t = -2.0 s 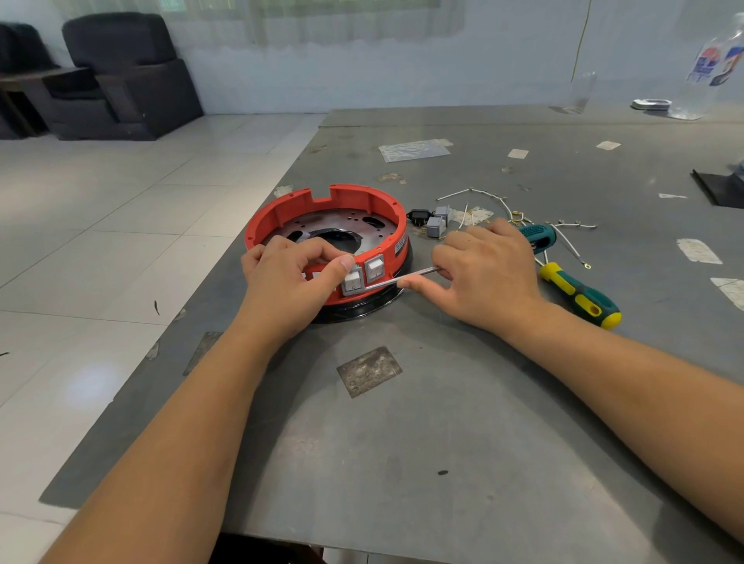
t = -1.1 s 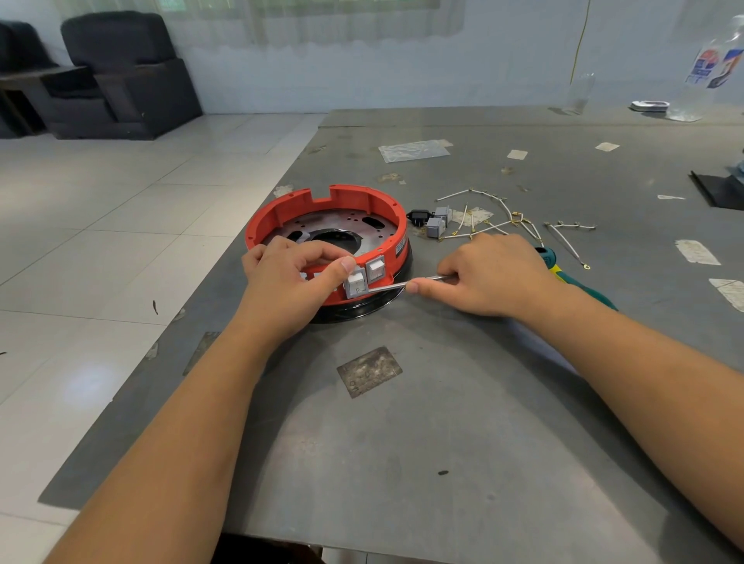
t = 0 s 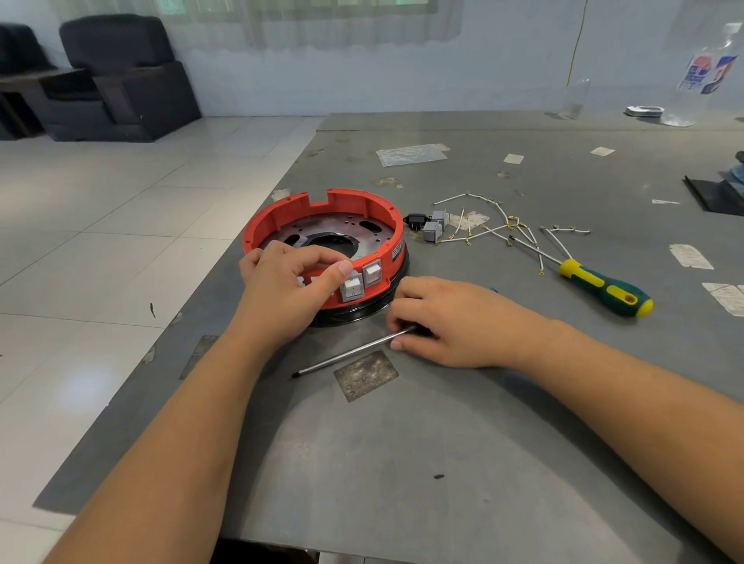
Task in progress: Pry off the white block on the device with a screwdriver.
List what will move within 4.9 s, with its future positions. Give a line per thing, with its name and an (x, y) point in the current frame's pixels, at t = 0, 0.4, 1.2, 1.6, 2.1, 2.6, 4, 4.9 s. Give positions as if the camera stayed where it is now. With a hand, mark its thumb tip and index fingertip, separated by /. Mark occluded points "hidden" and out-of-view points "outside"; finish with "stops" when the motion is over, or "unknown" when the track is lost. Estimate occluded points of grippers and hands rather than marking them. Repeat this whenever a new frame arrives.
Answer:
teal-handled flathead screwdriver: (409, 330) (404, 322) (404, 322) (404, 322) (404, 322) (404, 322) (431, 284) (453, 262)
small grey-white switch block: (351, 286) (355, 288) (422, 244) (458, 206) (421, 200) (416, 210) stops
small grey-white switch block: (372, 273) (372, 273) (372, 273) (372, 273) (372, 273) (372, 273) (372, 273) (338, 283)
left hand: (343, 258)/(348, 261) (347, 262)/(350, 263) (343, 267)/(352, 263) (345, 265)/(351, 268) (347, 258)/(354, 256) (348, 258)/(355, 255) (325, 263)/(334, 270) (321, 263)/(340, 264)
right hand: (392, 338)/(397, 327) (354, 309)/(366, 266) (423, 258)/(414, 231) (463, 203)/(462, 196) (426, 198)/(425, 198) (421, 195)/(425, 198) (439, 280)/(436, 285) (463, 260)/(466, 262)

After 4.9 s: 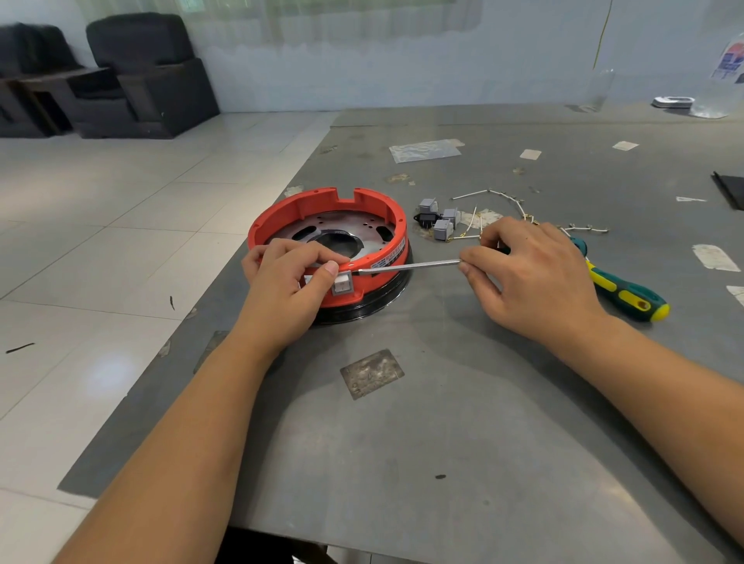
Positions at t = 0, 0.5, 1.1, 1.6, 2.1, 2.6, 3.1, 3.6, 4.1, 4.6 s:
teal-handled flathead screwdriver: (462, 262) (459, 266) (438, 246) (439, 245) (454, 268) (448, 264) (433, 250) (439, 256) (439, 271) (444, 272)
right hand: (471, 260)/(474, 262) (468, 264)/(473, 267) (444, 246)/(445, 242) (444, 245)/(445, 242) (467, 266)/(469, 265) (456, 266)/(454, 263) (435, 247)/(446, 250) (440, 254)/(455, 256) (442, 268)/(462, 273) (446, 268)/(463, 272)

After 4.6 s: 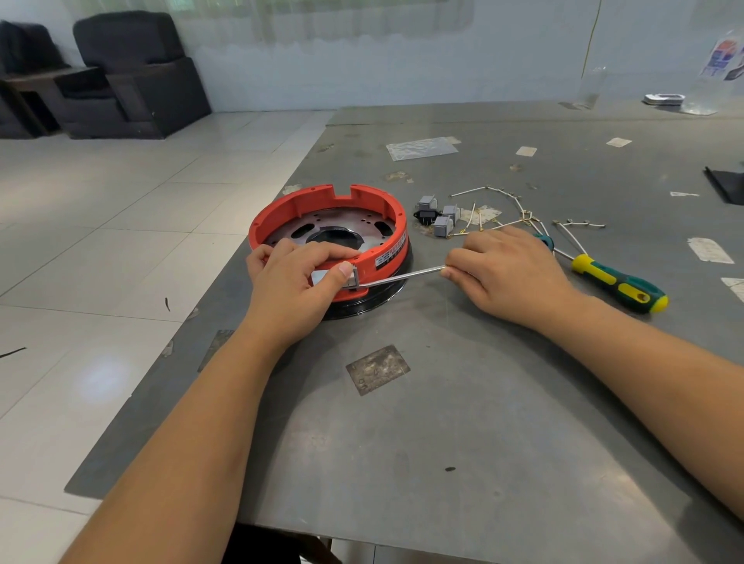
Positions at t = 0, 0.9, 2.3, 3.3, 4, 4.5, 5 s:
teal-handled flathead screwdriver: (446, 267) (441, 283) (435, 276) (431, 256) (435, 279) (458, 282) (408, 321)
left hand: (344, 257)/(359, 248) (343, 256)/(358, 249) (342, 250)/(357, 245) (344, 249)/(362, 246) (343, 246)/(361, 245) (333, 246)/(360, 245) (324, 251)/(357, 249)
right hand: (449, 264)/(465, 267) (440, 280)/(456, 284) (430, 272)/(435, 275) (433, 252)/(438, 249) (435, 274)/(439, 277) (458, 280)/(450, 283) (407, 317)/(411, 311)

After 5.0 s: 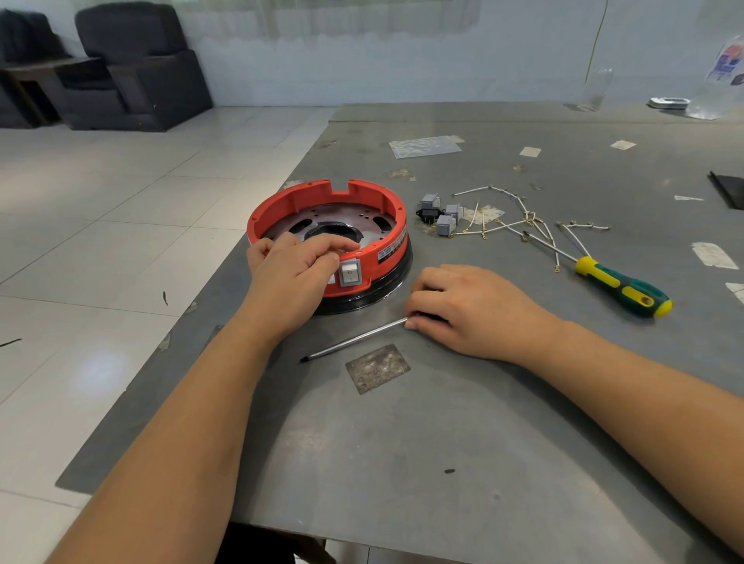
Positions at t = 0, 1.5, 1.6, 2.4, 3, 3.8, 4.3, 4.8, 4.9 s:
teal-handled flathead screwdriver: (409, 320) (398, 320) (398, 320) (398, 320) (398, 320) (398, 320) (415, 312) (456, 269) (482, 234)
small grey-white switch block: (350, 272) (353, 270) (353, 271) (366, 277) (457, 201) (429, 204) (412, 207) stops
left hand: (325, 247)/(358, 246) (341, 260)/(357, 254) (341, 260)/(357, 254) (337, 257)/(356, 249) (339, 262)/(351, 246) (344, 264)/(354, 251) (351, 269)/(346, 257) (347, 265)/(341, 257) (346, 266)/(340, 257)
right hand: (408, 316)/(412, 311) (356, 280)/(354, 257) (358, 280)/(355, 258) (366, 292)/(350, 266) (446, 207)/(450, 200) (393, 215)/(400, 192) (423, 284)/(423, 287) (464, 276)/(459, 264) (485, 247)/(486, 241)

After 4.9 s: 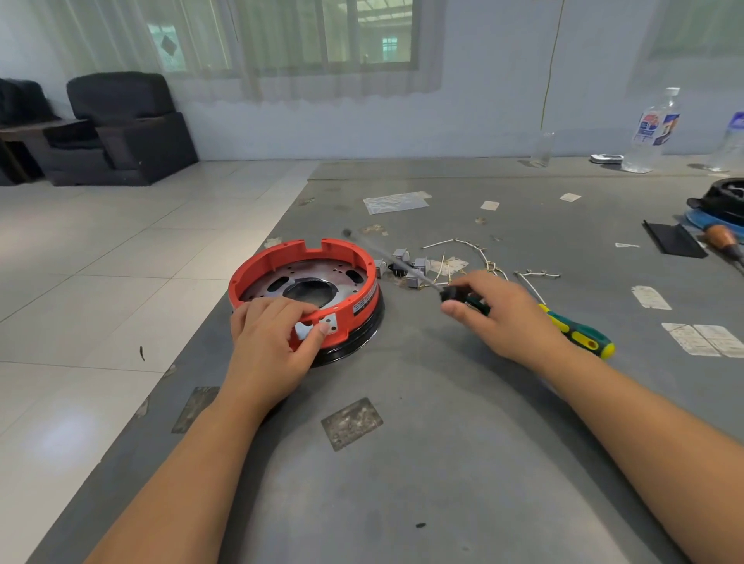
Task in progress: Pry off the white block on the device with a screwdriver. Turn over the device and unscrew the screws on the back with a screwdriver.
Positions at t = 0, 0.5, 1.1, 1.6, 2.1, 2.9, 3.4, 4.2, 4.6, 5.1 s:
round red and black appliance base: (307, 298) (326, 305) (340, 284) (326, 249) (357, 301) (370, 339) (370, 339) (360, 342) stops
teal-handled flathead screwdriver: (442, 291) (496, 319) (489, 323) (480, 328) stops
green and yellow screwdriver: (551, 316) (551, 316) (551, 316) (551, 316) (551, 316) (540, 310) (522, 286) (429, 287) (403, 255) (388, 244)
left hand: (320, 324)/(315, 315) (343, 333)/(333, 327) (342, 316)/(329, 310) (247, 286)/(275, 266) (246, 278)/(276, 270) (304, 297)/(321, 282) (343, 310)/(357, 296) (346, 290)/(343, 303) (348, 304)/(340, 317) (286, 307)/(295, 271)
right hand: (445, 302)/(447, 296) (497, 322)/(510, 317) (437, 322)/(441, 307) (384, 291)/(394, 275) (450, 298)/(440, 299) (528, 315)/(535, 305) (515, 293)/(513, 275) (429, 287)/(425, 276) (422, 229)/(436, 229) (409, 215)/(428, 200)

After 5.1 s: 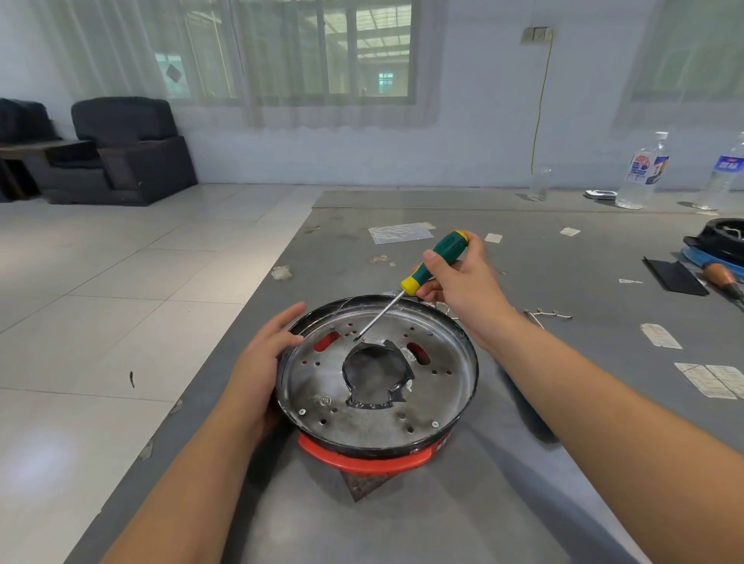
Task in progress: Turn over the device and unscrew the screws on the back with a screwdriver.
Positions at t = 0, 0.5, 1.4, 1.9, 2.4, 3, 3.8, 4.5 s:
round red and black appliance base: (377, 379) (393, 386) (395, 386) (394, 387) (393, 385) stops
green and yellow screwdriver: (413, 284) (392, 260) (393, 261) (389, 261) (344, 259) stops
left hand: (302, 343)/(311, 306) (313, 350)/(328, 310) (316, 351)/(329, 310) (316, 350)/(329, 310) (316, 347)/(327, 307) (315, 358)/(330, 311) stops
right hand: (427, 251)/(445, 237) (401, 225)/(421, 203) (403, 225)/(422, 202) (398, 226)/(418, 199) (333, 230)/(340, 200) (324, 227)/(328, 218) (304, 198)/(345, 214) (318, 216)/(333, 210)

